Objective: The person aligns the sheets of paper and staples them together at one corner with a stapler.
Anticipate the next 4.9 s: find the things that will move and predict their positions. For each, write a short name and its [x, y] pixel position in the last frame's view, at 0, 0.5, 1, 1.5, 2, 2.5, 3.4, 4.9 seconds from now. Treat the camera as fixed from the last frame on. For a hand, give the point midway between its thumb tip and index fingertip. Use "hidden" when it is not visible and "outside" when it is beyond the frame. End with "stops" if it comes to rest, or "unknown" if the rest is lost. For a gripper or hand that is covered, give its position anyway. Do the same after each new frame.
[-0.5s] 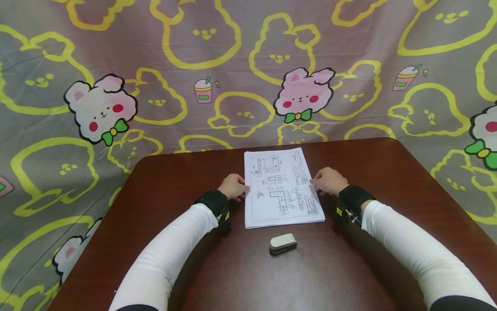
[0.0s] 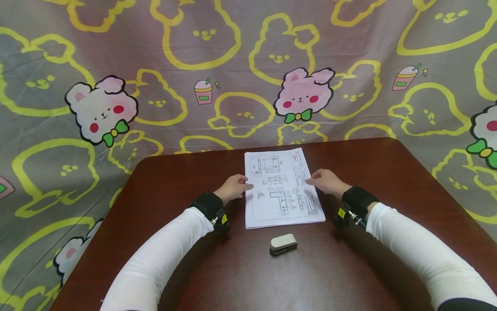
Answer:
stack of white paper sheets with technical drawings: [280, 186] [281, 186] [277, 186] [276, 177] [273, 162] [268, 149] [270, 154] [270, 154]
left hand: [240, 182] [238, 175] [246, 186] [246, 179] [242, 168] [237, 161] [241, 149] [243, 156]
right hand: [297, 180] [295, 178] [291, 179] [293, 172] [290, 158] [290, 148] [279, 143] [275, 151]

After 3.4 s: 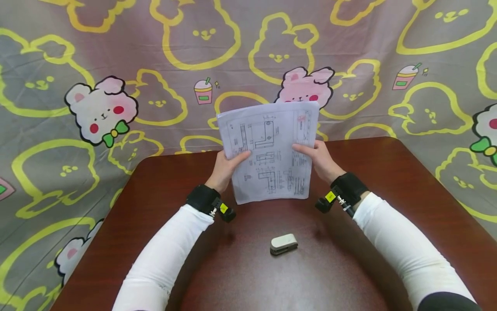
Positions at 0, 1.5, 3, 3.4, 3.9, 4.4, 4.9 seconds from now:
stack of white paper sheets with technical drawings: [269, 154] [270, 154] [261, 179] [255, 188] [247, 198] [244, 198] [243, 198]
left hand: [241, 149] [242, 156] [229, 170] [226, 179] [220, 186] [217, 186] [215, 185]
right hand: [279, 143] [275, 151] [265, 183] [263, 199] [267, 204] [264, 229] [266, 241]

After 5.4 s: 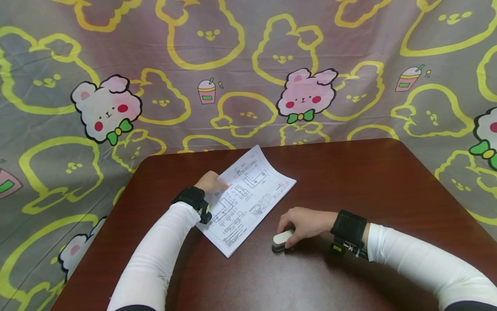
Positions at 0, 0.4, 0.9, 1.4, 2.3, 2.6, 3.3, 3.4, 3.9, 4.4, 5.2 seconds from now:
small cream-white stapler: [284, 240] [291, 226] [301, 209] [309, 193] [307, 177] [306, 175] [305, 175] [305, 175] [303, 175] [302, 175] [297, 175]
right hand: [270, 239] [276, 225] [287, 209] [295, 194] [293, 178] [292, 177] [292, 176] [291, 176] [288, 175] [286, 176] [277, 160]

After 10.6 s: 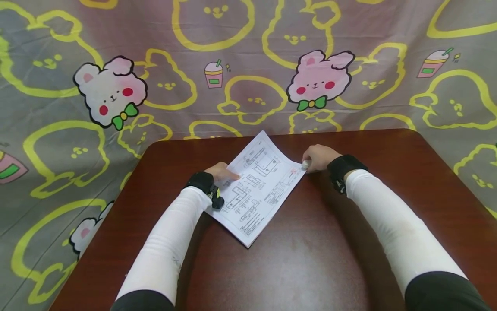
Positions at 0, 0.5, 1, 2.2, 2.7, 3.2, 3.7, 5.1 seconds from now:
stack of white paper sheets with technical drawings: [256, 186] [256, 186] [255, 185] [260, 178] [265, 174] [272, 175] [280, 184] [284, 190]
small cream-white stapler: [307, 165] [316, 165] [327, 164] hidden [346, 167] stops
left hand: [228, 176] [228, 176] [228, 176] [228, 172] [236, 171] [242, 174] [244, 183] [242, 189]
right hand: [292, 169] [302, 168] [313, 167] [304, 154] [289, 160] [285, 164] [293, 171] [300, 178]

